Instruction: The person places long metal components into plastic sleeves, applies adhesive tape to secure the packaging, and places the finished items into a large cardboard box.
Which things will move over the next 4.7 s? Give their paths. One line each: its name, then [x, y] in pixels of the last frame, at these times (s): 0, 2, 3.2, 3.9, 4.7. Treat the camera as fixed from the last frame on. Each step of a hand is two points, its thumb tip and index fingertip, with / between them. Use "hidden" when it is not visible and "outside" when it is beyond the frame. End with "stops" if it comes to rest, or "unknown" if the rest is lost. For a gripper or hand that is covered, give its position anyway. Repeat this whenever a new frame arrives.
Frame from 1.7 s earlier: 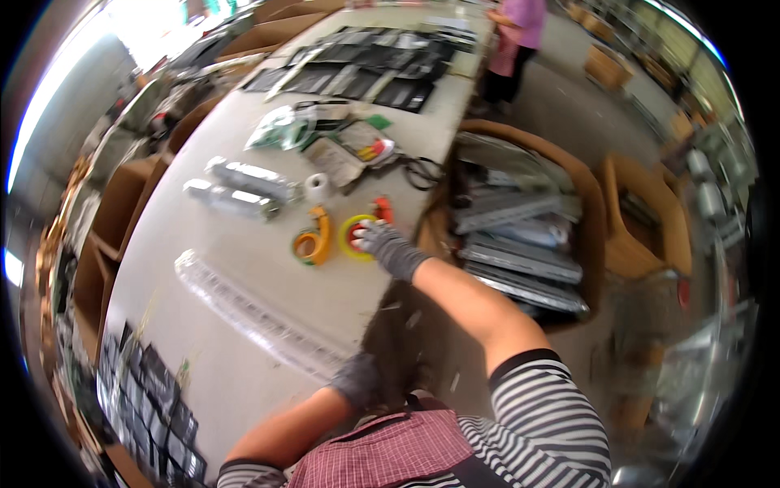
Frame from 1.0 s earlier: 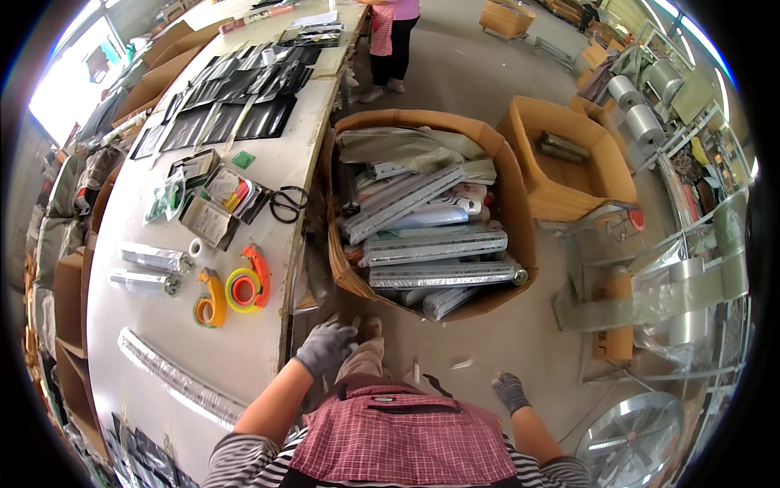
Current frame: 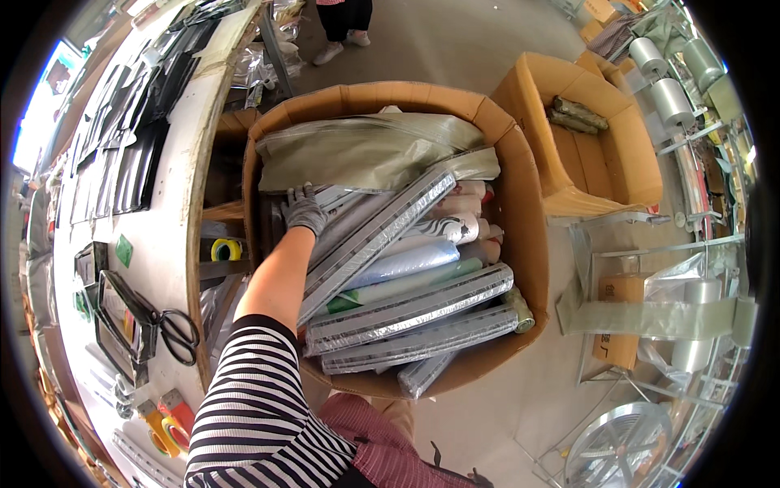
bunch of grey-green plastic sleeves: [372, 149] [445, 204] [383, 132] [416, 320] [41, 242]
left hand: [333, 212]/[309, 180] [437, 370]/[446, 358] [300, 182]/[308, 169] [413, 425]/[426, 408] [33, 310]/[28, 272]
right hand: [469, 476]/[465, 473] [462, 286]/[444, 286] [441, 343]/[445, 336] [383, 295]/[380, 285] unknown

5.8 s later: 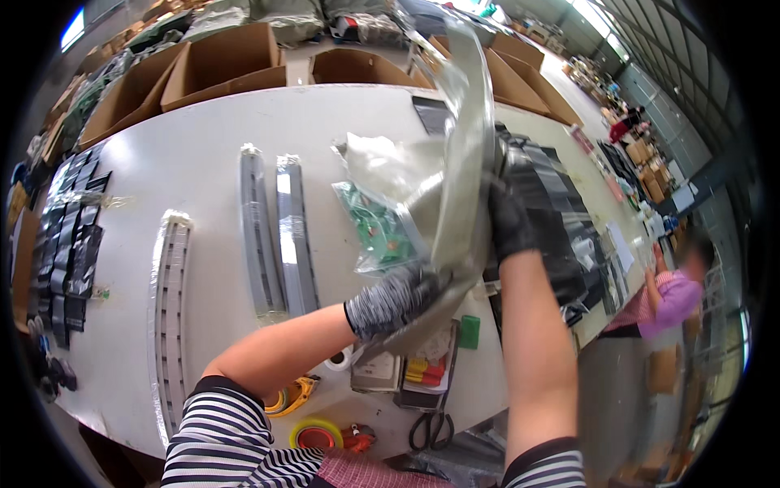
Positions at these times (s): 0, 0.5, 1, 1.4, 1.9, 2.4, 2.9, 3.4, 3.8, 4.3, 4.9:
bunch of grey-green plastic sleeves: [457, 183] [441, 156] [390, 173] [373, 181] [363, 146] [350, 148] [381, 174] stops
clear bag of green cards: [375, 226] [375, 226] [375, 226] [375, 226] [375, 226] [380, 241] [430, 250] [417, 252] stops
left hand: [441, 278]/[445, 275] [445, 205]/[443, 200] [356, 191]/[357, 191] [377, 262]/[370, 212] [351, 228]/[359, 207] [329, 213]/[333, 197] [375, 269]/[384, 244] [267, 230]/[260, 209] [483, 432]/[513, 420] outside/[380, 481] outside
right hand: [485, 176]/[472, 170] [516, 263]/[519, 257] [509, 357]/[509, 350] [477, 356]/[479, 345] [407, 257]/[433, 238] [403, 255]/[406, 253] [459, 278]/[460, 270] [495, 477]/[501, 475] outside outside outside

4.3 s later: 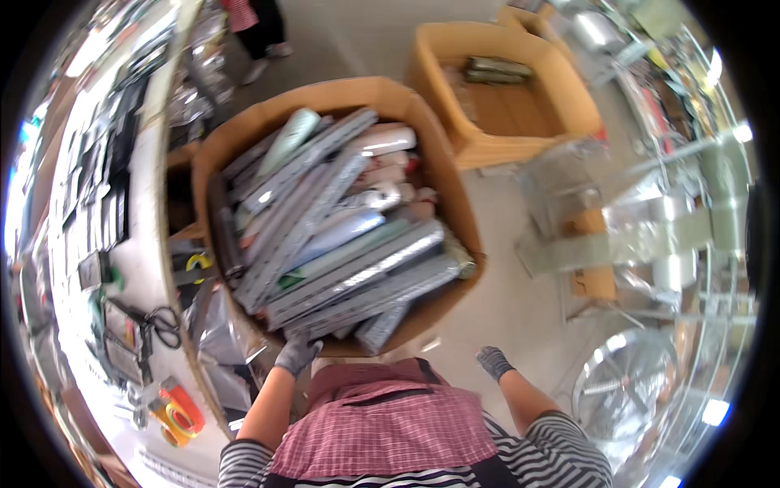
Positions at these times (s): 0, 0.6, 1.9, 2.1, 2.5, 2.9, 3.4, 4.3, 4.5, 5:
long grey-green plastic tubing from a roll: [615, 246] [615, 246] [559, 238] [538, 235] [552, 220] [547, 281] [565, 264] [594, 288] [590, 294] [598, 311]
wrapped bundle of metal rails: [384, 326] [384, 326] [384, 326] [384, 326] [384, 326] [384, 326] [390, 318] [408, 365] [400, 357] [335, 232]
left hand: [318, 346]/[313, 334] [385, 342]/[379, 332] [514, 294]/[506, 282] [518, 297]/[509, 284] [512, 300]/[502, 291] [390, 297]/[392, 294] [382, 325]/[370, 316] [423, 406]/[421, 414] [399, 430]/[391, 420] [366, 347]/[363, 314]
right hand: [474, 357]/[476, 356] [509, 375]/[510, 375] [543, 253]/[542, 252] [536, 239]/[535, 237] [571, 238]/[570, 236] [589, 277]/[587, 276] [584, 298]/[581, 300] [558, 356]/[560, 358] [548, 366]/[549, 367] [523, 371]/[525, 362]

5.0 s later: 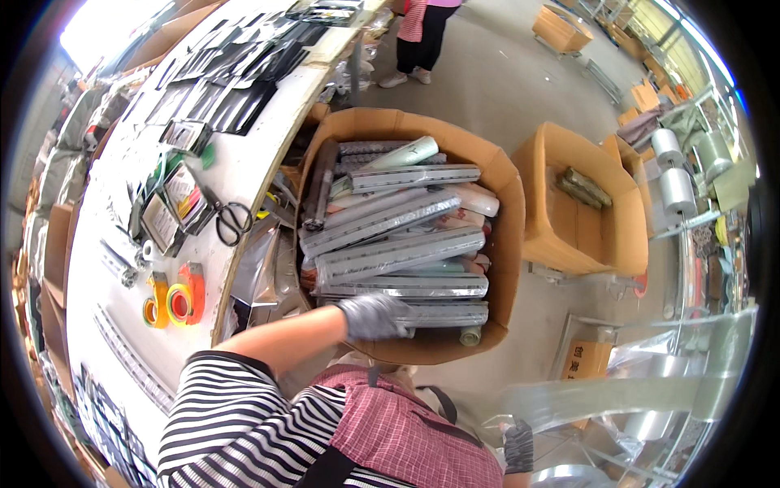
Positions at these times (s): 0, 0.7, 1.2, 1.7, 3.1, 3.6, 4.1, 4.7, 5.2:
long grey-green plastic tubing from a roll: [585, 398] [489, 394] [356, 369] [249, 369] [450, 341] [460, 289] [448, 276] [426, 310] [356, 367]
black scissors: [229, 220] [229, 220] [229, 220] [235, 216] [490, 331] [475, 335] [505, 287] [474, 332] [464, 429]
left hand: [399, 335]/[409, 310] [388, 394]/[399, 380] [293, 372]/[292, 363] [291, 366]/[296, 362] [337, 296]/[343, 286] [354, 265]/[354, 264] [325, 283]/[328, 270] [378, 318]/[386, 271] [287, 380]/[287, 371]
right hand: [498, 428]/[502, 423] [556, 384]/[553, 375] [386, 280]/[385, 261] [257, 224]/[262, 209] [481, 339]/[494, 334] [471, 331]/[462, 332] [489, 282]/[493, 282] [465, 329]/[468, 316] [409, 377]/[407, 353]

